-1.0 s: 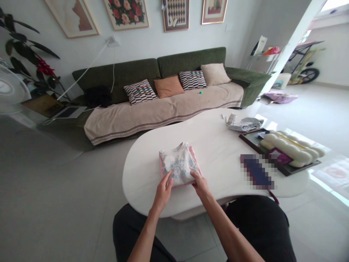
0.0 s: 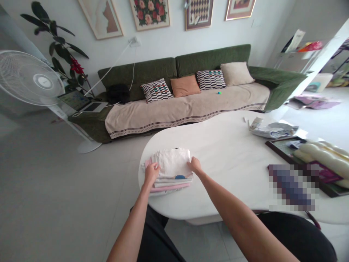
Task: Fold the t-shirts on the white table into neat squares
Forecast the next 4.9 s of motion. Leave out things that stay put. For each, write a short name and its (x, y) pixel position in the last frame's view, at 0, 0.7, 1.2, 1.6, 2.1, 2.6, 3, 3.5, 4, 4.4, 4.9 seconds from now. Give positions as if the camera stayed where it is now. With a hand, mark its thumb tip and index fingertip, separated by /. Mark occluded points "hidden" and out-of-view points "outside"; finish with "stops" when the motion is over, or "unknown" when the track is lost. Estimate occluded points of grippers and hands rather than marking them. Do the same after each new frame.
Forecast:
white t-shirt with blue and yellow cartoon print: (172, 164) (179, 96) (211, 156) (206, 164) (215, 175) (234, 165) (277, 120) (223, 178) (246, 145) (223, 184) (221, 180)
left hand: (161, 167)/(160, 165) (157, 110)/(156, 106) (273, 218)/(273, 219) (185, 182)/(184, 173) (192, 203)/(192, 184) (187, 156)/(193, 155) (190, 134)/(200, 119) (190, 207)/(200, 199) (192, 155)/(197, 145) (193, 215)/(200, 209) (250, 195)/(248, 196)
right hand: (185, 161)/(187, 159) (206, 88)/(199, 90) (205, 159)/(196, 154) (221, 203)/(216, 188) (250, 207)/(238, 202) (285, 160)/(278, 162) (334, 130)/(314, 120) (284, 213)/(271, 207) (299, 153)/(291, 145) (288, 219)/(281, 215) (252, 203)/(252, 190)

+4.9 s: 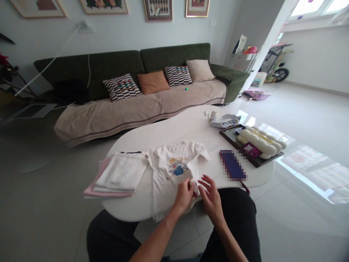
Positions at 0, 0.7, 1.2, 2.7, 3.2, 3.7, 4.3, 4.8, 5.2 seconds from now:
white t-shirt with blue and yellow cartoon print: (176, 175) (174, 141) (172, 102) (189, 155) (190, 155) (185, 155) stops
left hand: (198, 182)/(198, 183) (145, 100)/(151, 108) (138, 111)/(141, 110) (175, 155)/(172, 147) unknown
right hand: (198, 190)/(199, 178) (208, 134)/(207, 138) (215, 105)/(210, 105) (204, 135)/(204, 135) (213, 130)/(215, 130) (187, 136)/(191, 130) (179, 141)/(181, 134) (174, 176)/(175, 165) (176, 182)/(174, 170)

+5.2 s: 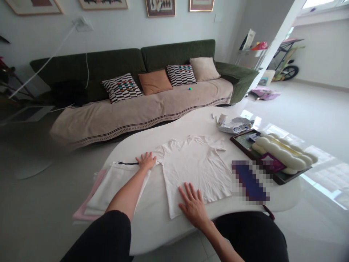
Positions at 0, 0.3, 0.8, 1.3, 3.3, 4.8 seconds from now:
white t-shirt with blue and yellow cartoon print: (192, 171) (193, 170) (188, 174) (198, 173) (194, 177) (181, 177)
left hand: (155, 157)/(151, 153) (151, 155)/(148, 155) (143, 154)/(142, 153) (173, 143)/(172, 140) (178, 180)/(175, 167) (175, 170)/(176, 162)
right hand: (182, 203)/(180, 187) (169, 217)/(172, 204) (175, 217)/(167, 213) (197, 206)/(193, 200) (201, 140)/(202, 138) (202, 208)/(191, 197)

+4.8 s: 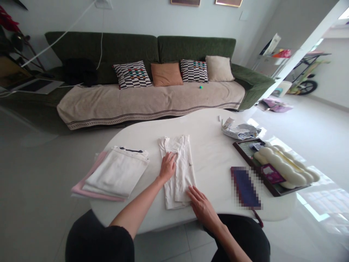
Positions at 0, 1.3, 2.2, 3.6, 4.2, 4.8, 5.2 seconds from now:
white t-shirt with blue and yellow cartoon print: (179, 172) (180, 172) (179, 176) (179, 176) (180, 182) (181, 174) (180, 167)
left hand: (174, 164)/(176, 156) (173, 161)/(177, 154) (188, 148)/(186, 141) (165, 226)/(175, 219) (161, 226)/(176, 215) (170, 171)/(171, 174) (165, 158)/(166, 157)
right hand: (195, 204)/(186, 191) (209, 203)/(205, 201) (199, 208)/(190, 195) (206, 226)/(190, 212) (204, 223)/(189, 215) (196, 168)/(195, 169) (192, 157)/(192, 157)

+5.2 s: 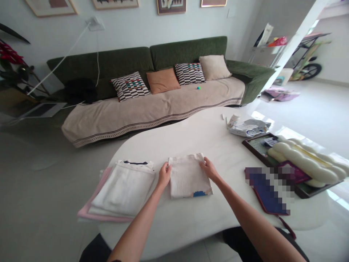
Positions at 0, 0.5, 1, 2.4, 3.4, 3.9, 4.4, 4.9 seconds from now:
white t-shirt with blue and yellow cartoon print: (189, 175) (188, 178) (188, 177) (189, 197) (189, 219) (201, 202) (209, 168) (220, 143)
left hand: (172, 168)/(172, 166) (178, 171)/(177, 162) (183, 174)/(174, 161) (173, 187)/(172, 179) (170, 219)/(171, 199) (168, 217)/(169, 202) (167, 213)/(169, 199) (167, 213)/(168, 198)
right hand: (200, 163)/(200, 164) (196, 167)/(193, 158) (191, 169)/(193, 158) (190, 191)/(192, 176) (206, 185)/(200, 179) (188, 210)/(187, 192) (198, 176)/(200, 164) (212, 149)/(214, 141)

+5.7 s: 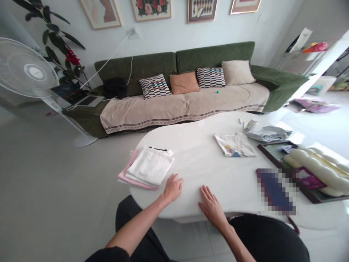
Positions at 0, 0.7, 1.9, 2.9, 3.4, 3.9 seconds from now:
white number 7 jersey with navy collar: (151, 165) (149, 164) (225, 198) (200, 176) stops
left hand: (179, 182)/(182, 177) (165, 166)/(165, 168) (162, 156)/(160, 156) (177, 204)/(180, 200) (192, 176)/(191, 166) (192, 175)/(191, 165)
right hand: (202, 203)/(200, 189) (201, 206)/(200, 186) (292, 169)/(298, 167) unknown

